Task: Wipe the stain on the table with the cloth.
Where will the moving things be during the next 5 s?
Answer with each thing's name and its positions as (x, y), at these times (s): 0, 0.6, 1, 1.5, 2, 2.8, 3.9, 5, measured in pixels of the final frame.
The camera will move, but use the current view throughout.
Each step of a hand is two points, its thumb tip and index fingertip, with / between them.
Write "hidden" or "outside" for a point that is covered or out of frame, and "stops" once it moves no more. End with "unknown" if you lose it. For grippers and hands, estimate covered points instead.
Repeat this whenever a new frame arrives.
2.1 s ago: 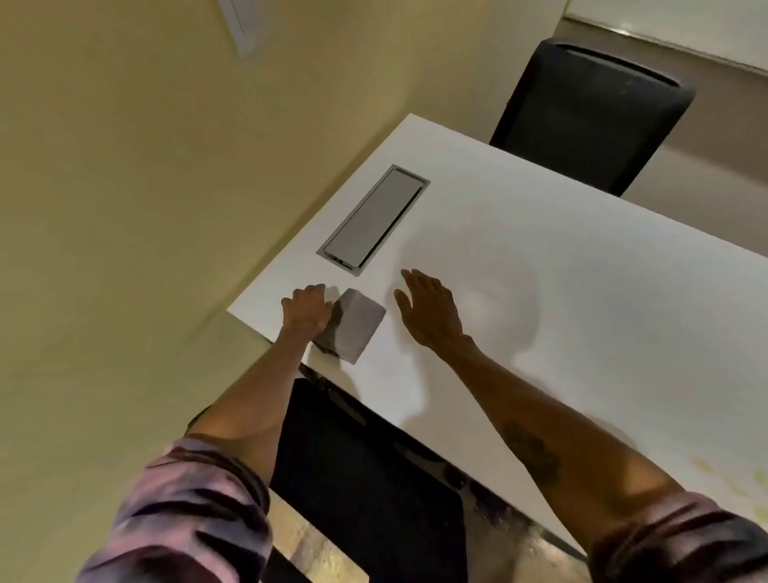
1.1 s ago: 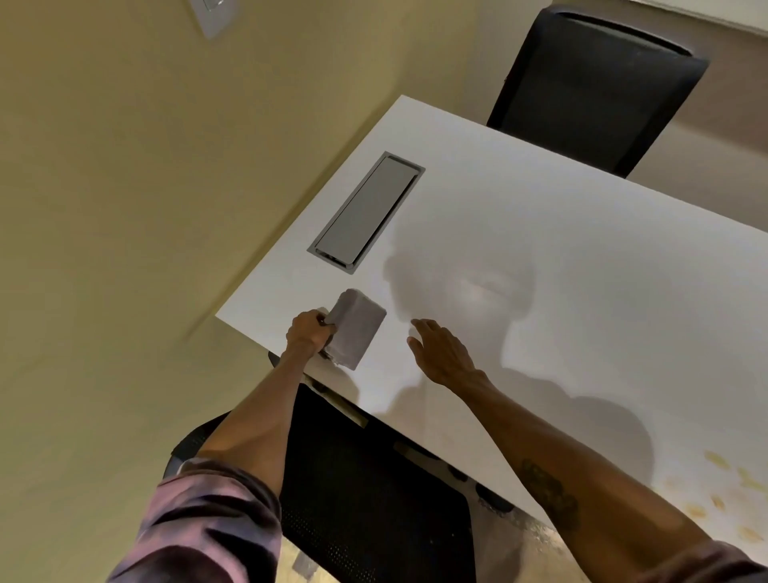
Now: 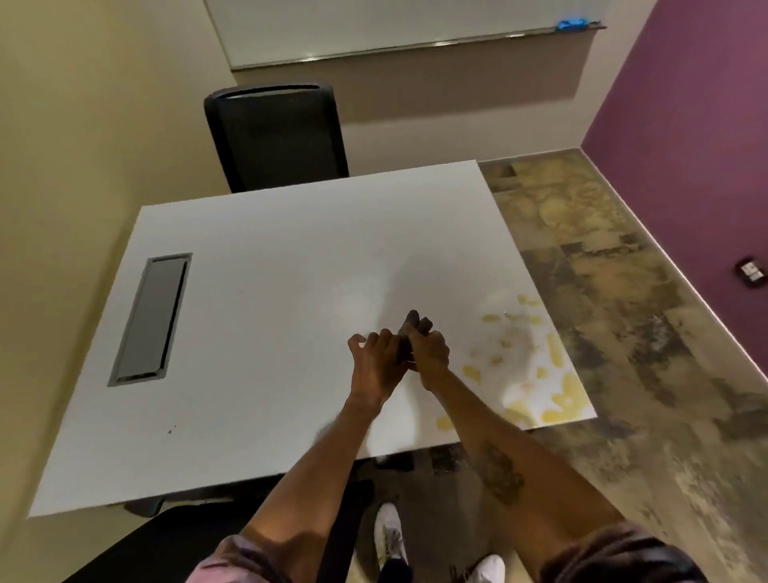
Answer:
grey folded cloth: (412, 335) (590, 398) (594, 395) (566, 393) (574, 399) (556, 348) (529, 311) (532, 401)
left hand: (397, 363)/(395, 363) (493, 389)/(480, 383) (429, 373)/(412, 360) (418, 368)/(407, 344) (418, 355)/(405, 341) (422, 353)/(405, 334) stops
right hand: (406, 326)/(417, 338) (596, 381)/(601, 390) (603, 392)/(607, 396) (554, 386)/(573, 379) (544, 382)/(592, 371) (546, 329)/(567, 322) (516, 307)/(513, 289) (523, 388)/(532, 372)

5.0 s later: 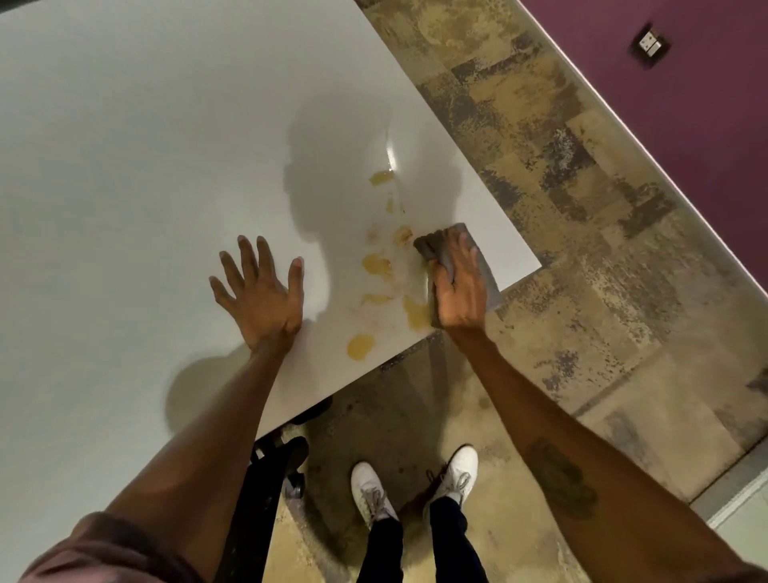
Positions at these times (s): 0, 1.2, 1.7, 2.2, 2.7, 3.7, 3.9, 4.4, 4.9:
grey folded cloth: (456, 273) (398, 136) (382, 206) (405, 274) (404, 294) (338, 206) (337, 244) (348, 317) (351, 353)
left hand: (292, 261)/(256, 244) (289, 262)/(254, 243) (288, 261)/(254, 240) (285, 278)/(262, 251) (284, 289)/(251, 261) (274, 288)/(248, 259) (270, 287)/(250, 261) (269, 289)/(251, 264) (269, 294)/(255, 268)
right hand: (440, 261)/(447, 234) (374, 126)/(378, 118) (361, 211)/(349, 185) (388, 283)/(372, 260) (380, 275)/(402, 254) (315, 210)/(306, 185) (314, 252)/(300, 229) (326, 329)/(308, 305) (335, 365)/(312, 343)

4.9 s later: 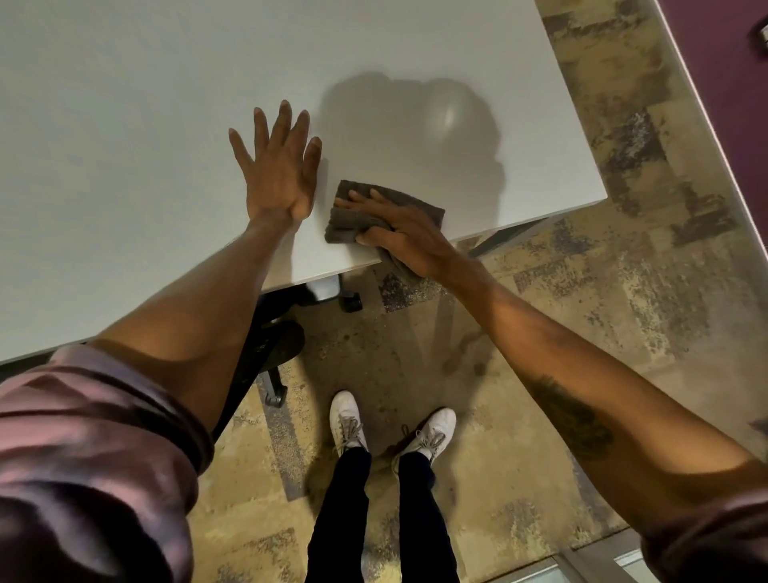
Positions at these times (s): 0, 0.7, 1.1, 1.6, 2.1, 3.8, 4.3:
grey folded cloth: (383, 225) (352, 262) (354, 262) (368, 268) (387, 262) (626, 238) (633, 150)
left hand: (310, 144)/(301, 116) (312, 145)/(301, 117) (323, 144)/(302, 118) (323, 142)/(302, 120) (322, 143)/(301, 117) (313, 142)/(301, 130) (336, 126)/(314, 119)
right hand: (363, 231)/(344, 205) (332, 287)/(306, 259) (328, 303)/(302, 267) (356, 305)/(331, 283) (390, 280)/(365, 284) (618, 242)/(623, 214) (645, 129)/(635, 113)

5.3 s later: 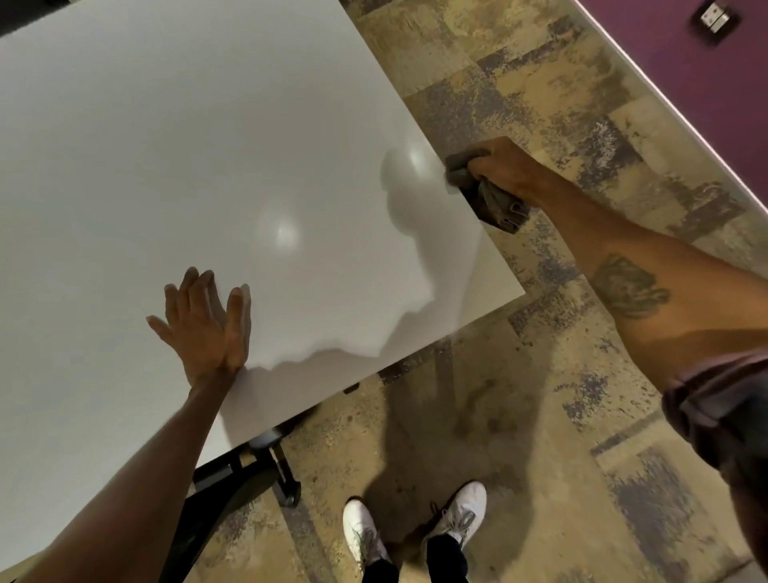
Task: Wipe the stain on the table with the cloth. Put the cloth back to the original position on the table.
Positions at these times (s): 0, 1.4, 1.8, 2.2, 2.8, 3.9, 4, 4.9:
grey folded cloth: (490, 192) (477, 373) (381, 421) (292, 468) (233, 513) (35, 541) outside outside
left hand: (233, 290)/(209, 280) (226, 301)/(212, 282) (224, 301)/(228, 295) (208, 320)/(222, 304) (207, 342)/(217, 323) outside outside outside
right hand: (473, 172)/(452, 166) (477, 331)/(483, 348) (384, 374)/(383, 401) (295, 422)/(292, 441) (230, 470)/(237, 499) outside/(17, 492) outside outside

